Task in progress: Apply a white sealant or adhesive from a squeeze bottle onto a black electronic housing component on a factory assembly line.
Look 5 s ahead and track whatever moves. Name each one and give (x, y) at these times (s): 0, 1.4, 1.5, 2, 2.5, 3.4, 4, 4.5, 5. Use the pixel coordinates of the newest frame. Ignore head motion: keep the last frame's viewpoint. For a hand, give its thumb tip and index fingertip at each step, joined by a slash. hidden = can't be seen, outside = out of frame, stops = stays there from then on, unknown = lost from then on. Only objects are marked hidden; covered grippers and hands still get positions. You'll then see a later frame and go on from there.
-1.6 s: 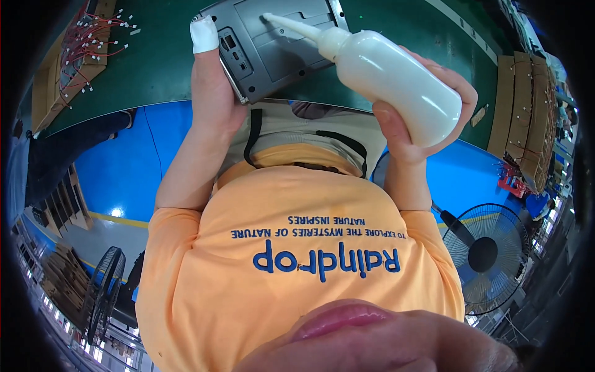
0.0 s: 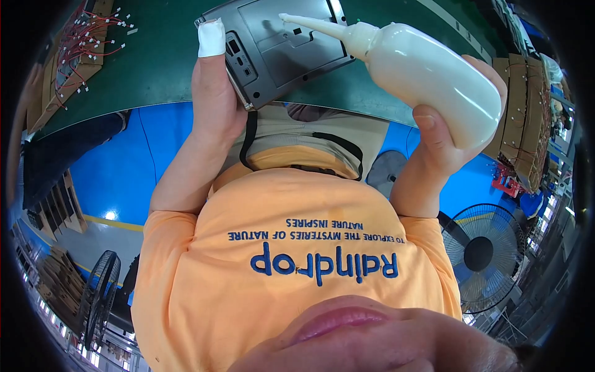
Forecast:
dark gray electronic housing: (274, 47) (280, 47) (280, 47) (283, 48) (283, 48) (286, 52) stops
white squeeze bottle: (424, 77) (377, 103) (370, 100) (385, 97) (378, 100) (395, 104) (408, 102) (404, 106) (415, 100)
left hand: (205, 32)/(240, 22) (206, 28)/(253, 22) (207, 28)/(254, 22) (210, 25)/(258, 21) (213, 27)/(266, 25) (216, 35)/(263, 25) (225, 34)/(260, 26) stops
right hand: (411, 113)/(477, 65) (352, 127)/(419, 86) (351, 125)/(416, 87) (359, 121)/(429, 87) (353, 122)/(425, 86) (365, 125)/(439, 95) (377, 122)/(452, 102) (378, 126)/(451, 104) (380, 119)/(456, 98)

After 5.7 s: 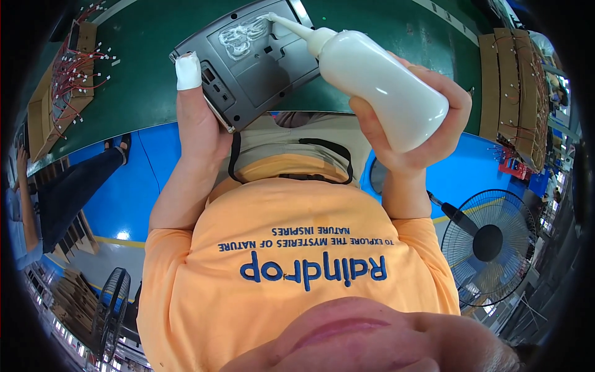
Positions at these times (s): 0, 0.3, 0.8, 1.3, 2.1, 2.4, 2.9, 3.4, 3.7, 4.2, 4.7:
white squeeze bottle: (377, 85) (381, 80) (382, 77) (384, 92) (383, 95) (384, 94) (370, 94) (409, 87) (391, 93) (362, 101) (402, 104)
right hand: (347, 99)/(425, 67) (351, 95)/(426, 66) (352, 92)/(426, 61) (354, 108)/(426, 79) (355, 110)/(426, 83) (354, 109)/(428, 83) (340, 114)/(415, 82) (387, 116)/(450, 77) (366, 123)/(436, 79) (337, 138)/(413, 84) (384, 136)/(450, 91)

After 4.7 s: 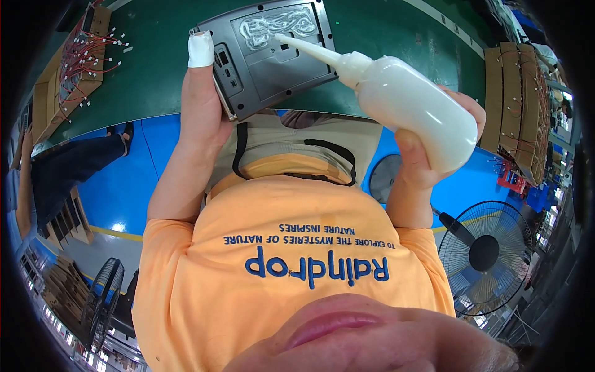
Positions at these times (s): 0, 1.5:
white squeeze bottle: (411, 108) (380, 123)
left hand: (196, 37)/(239, 32) (185, 30)/(223, 25)
right hand: (392, 137)/(456, 98) (358, 151)/(424, 105)

